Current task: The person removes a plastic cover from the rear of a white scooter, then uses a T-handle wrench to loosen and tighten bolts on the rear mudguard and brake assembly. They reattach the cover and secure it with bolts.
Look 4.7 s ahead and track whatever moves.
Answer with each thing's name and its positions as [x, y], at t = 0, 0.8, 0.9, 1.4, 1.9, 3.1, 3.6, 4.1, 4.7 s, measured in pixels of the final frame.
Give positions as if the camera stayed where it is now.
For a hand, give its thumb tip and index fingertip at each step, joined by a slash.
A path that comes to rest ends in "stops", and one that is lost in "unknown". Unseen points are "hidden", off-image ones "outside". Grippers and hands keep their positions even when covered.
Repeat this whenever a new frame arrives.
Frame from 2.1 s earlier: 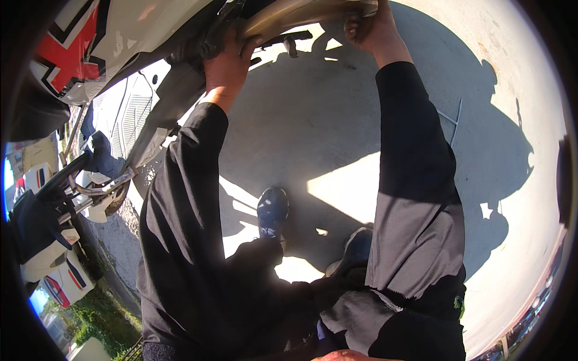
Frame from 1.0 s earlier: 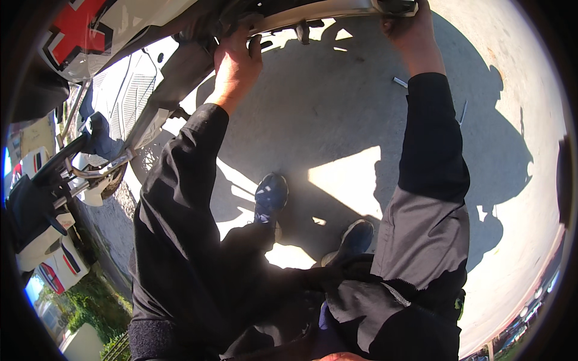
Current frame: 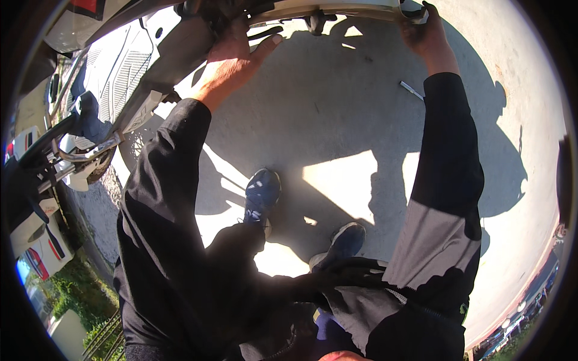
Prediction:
beige plastic swingarm cover: [321, 7] [329, 6] [321, 12] [321, 13] [300, 21] [295, 13] [284, 10] outside [287, 5]
left hand: [272, 40]/[242, 17] [268, 34]/[251, 18] [259, 38]/[246, 24] [261, 43]/[250, 32] [258, 41]/[245, 33] [263, 34]/[270, 28] [258, 27]/[269, 26] [255, 26]/[264, 26] [232, 42]/[243, 36]
right hand: [427, 5]/[409, 14] [426, 12]/[413, 21] [413, 11]/[403, 20] [373, 11]/[394, 4] [356, 12]/outside outside outside outside outside

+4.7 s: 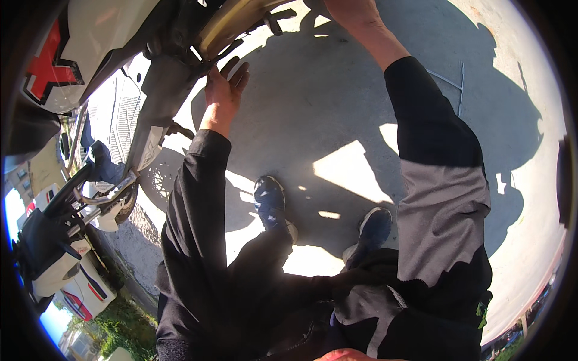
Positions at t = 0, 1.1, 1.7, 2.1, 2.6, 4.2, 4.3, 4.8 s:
beige plastic swingarm cover: [242, 16] [232, 23] [249, 2] outside outside outside outside outside
left hand: [212, 64]/[222, 56] [208, 62]/[220, 55] [270, 58]/[268, 39] [248, 15]/outside [246, 15]/outside [240, 16]/outside [240, 18]/outside [244, 18]/outside
right hand: outside outside outside outside outside [368, 32]/[360, 32] [378, 37]/[369, 36] [488, 163]/[483, 151]

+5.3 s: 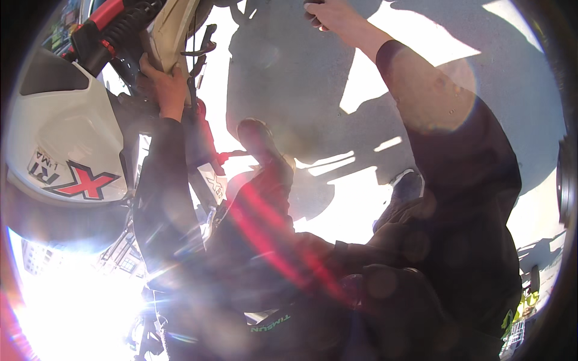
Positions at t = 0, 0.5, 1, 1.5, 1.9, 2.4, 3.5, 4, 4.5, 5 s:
beige plastic swingarm cover: [172, 32] [160, 38] [164, 39] [160, 42] [159, 50] [160, 49] [162, 50] [173, 23] [174, 39] [173, 46]
metal T-handle socket wrench: outside outside outside outside outside outside outside outside outside [325, 82]
left hand: [180, 60]/[147, 49] [179, 58]/[140, 51] [177, 59]/[145, 63] [168, 73]/[150, 63] [173, 58]/[143, 63] [172, 58]/[143, 63] [175, 59]/[149, 66] [172, 75]/[147, 78] [183, 64]/[157, 66] [180, 59]/[155, 62]
right hand: [314, 11]/[313, 16] [279, 73]/[276, 69] [203, 86]/[205, 85] [186, 82]/[191, 75] [214, 89]/[220, 89] [218, 91]/[218, 91] [196, 92]/[195, 85] [298, 81]/[296, 72] outside [355, 90]/[341, 78]

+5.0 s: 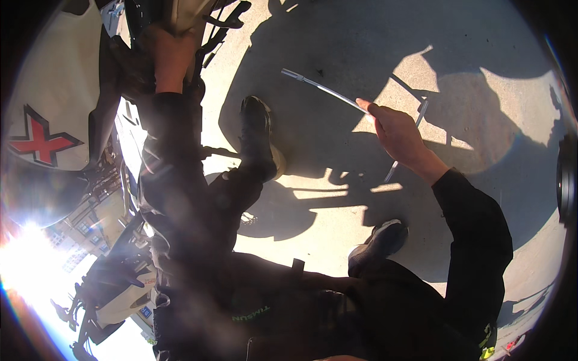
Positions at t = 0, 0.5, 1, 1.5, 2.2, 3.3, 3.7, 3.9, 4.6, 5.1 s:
beige plastic swingarm cover: [190, 13] [188, 22] [188, 23] [190, 18] [172, 23] [170, 36] [173, 34] [176, 31] [166, 26] [164, 28]
metal T-handle socket wrench: [343, 97] [253, 65] [261, 74] [295, 115] [331, 111] stops
small dark bolt: [321, 72] [321, 72] [321, 72] [321, 72] hidden [194, 64] [186, 65] [183, 57] stops
left hand: [192, 30]/[165, 25] [196, 29]/[168, 23] [192, 29]/[163, 23] [194, 25]/[167, 23] [183, 31]/[164, 30] [168, 33]/[154, 31] [171, 32]/[158, 28] [176, 29]/[159, 28] [180, 31]/[150, 31] [176, 34]/[152, 29]
right hand: [373, 115]/[362, 98] [294, 119]/[276, 86] [289, 115]/[276, 83] [321, 142]/[311, 117] [331, 80]/[325, 71] [206, 65]/[196, 63] [197, 68]/[189, 65] [195, 64]/[187, 62] [191, 66]/[194, 62] [194, 69]/[197, 64]

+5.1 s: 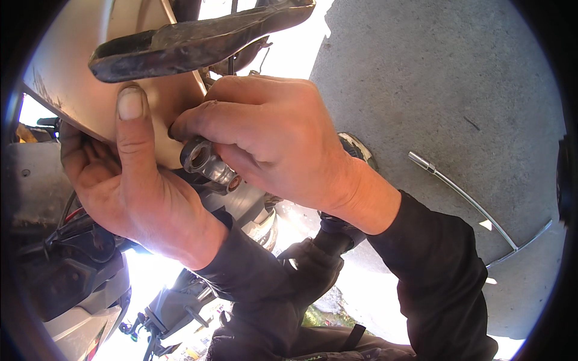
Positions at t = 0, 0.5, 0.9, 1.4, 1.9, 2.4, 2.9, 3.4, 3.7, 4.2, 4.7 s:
beige plastic swingarm cover: [99, 86] [97, 93] [98, 96] [99, 92] [97, 91] [108, 74] [121, 41] [143, 5] [132, 21] [141, 41] [144, 40]
metal T-handle socket wrench: [471, 200] [471, 200] [471, 200] [471, 200] [471, 200] [471, 200] [472, 196] [487, 296] [449, 320] [397, 254] [404, 221]
left hand: [123, 96]/[90, 89] [111, 101]/[85, 91] [112, 101]/[89, 87] [114, 100]/[87, 86] [121, 93]/[89, 87] [131, 85]/[90, 86] [155, 59]/[113, 68] [161, 46]/[121, 63] [153, 56]/[121, 66] [149, 66]/[119, 71] [151, 63]/[118, 62]
right hand: [215, 140]/[215, 134] [203, 140]/[208, 133] [205, 141]/[209, 136] [209, 136]/[216, 128] [202, 134]/[206, 116] [262, 121]/[274, 96] [502, 236]/[506, 231] unknown

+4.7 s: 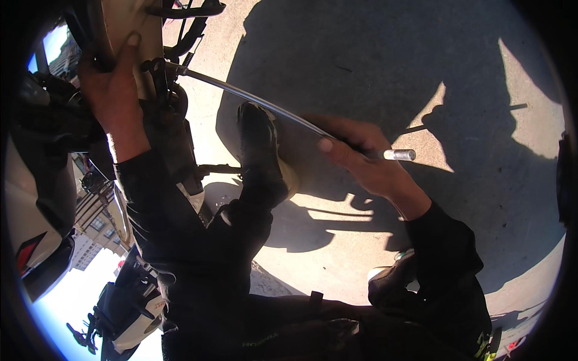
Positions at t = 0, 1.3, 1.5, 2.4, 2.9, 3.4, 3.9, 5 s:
beige plastic swingarm cover: [133, 23] outside outside outside outside outside outside outside
metal T-handle socket wrench: [275, 109] [419, 257] [488, 220] [447, 190] [460, 193] [470, 207] [446, 206] [283, 169]
left hand: [135, 36]/[110, 36] [141, 33]/[119, 36] [170, 27]/[144, 27] [176, 24]/[139, 19] [185, 13]/[145, 8] [197, 10]/[160, 5] [174, 13]/[132, 14] [167, 15]/[113, 19]
right hand: [321, 144]/[306, 120] [375, 206]/[368, 174] [435, 198]/[437, 192] [397, 171]/[403, 168] [438, 182]/[441, 175] [447, 192]/[449, 185] [454, 210]/[459, 204] [353, 156]/[355, 149]

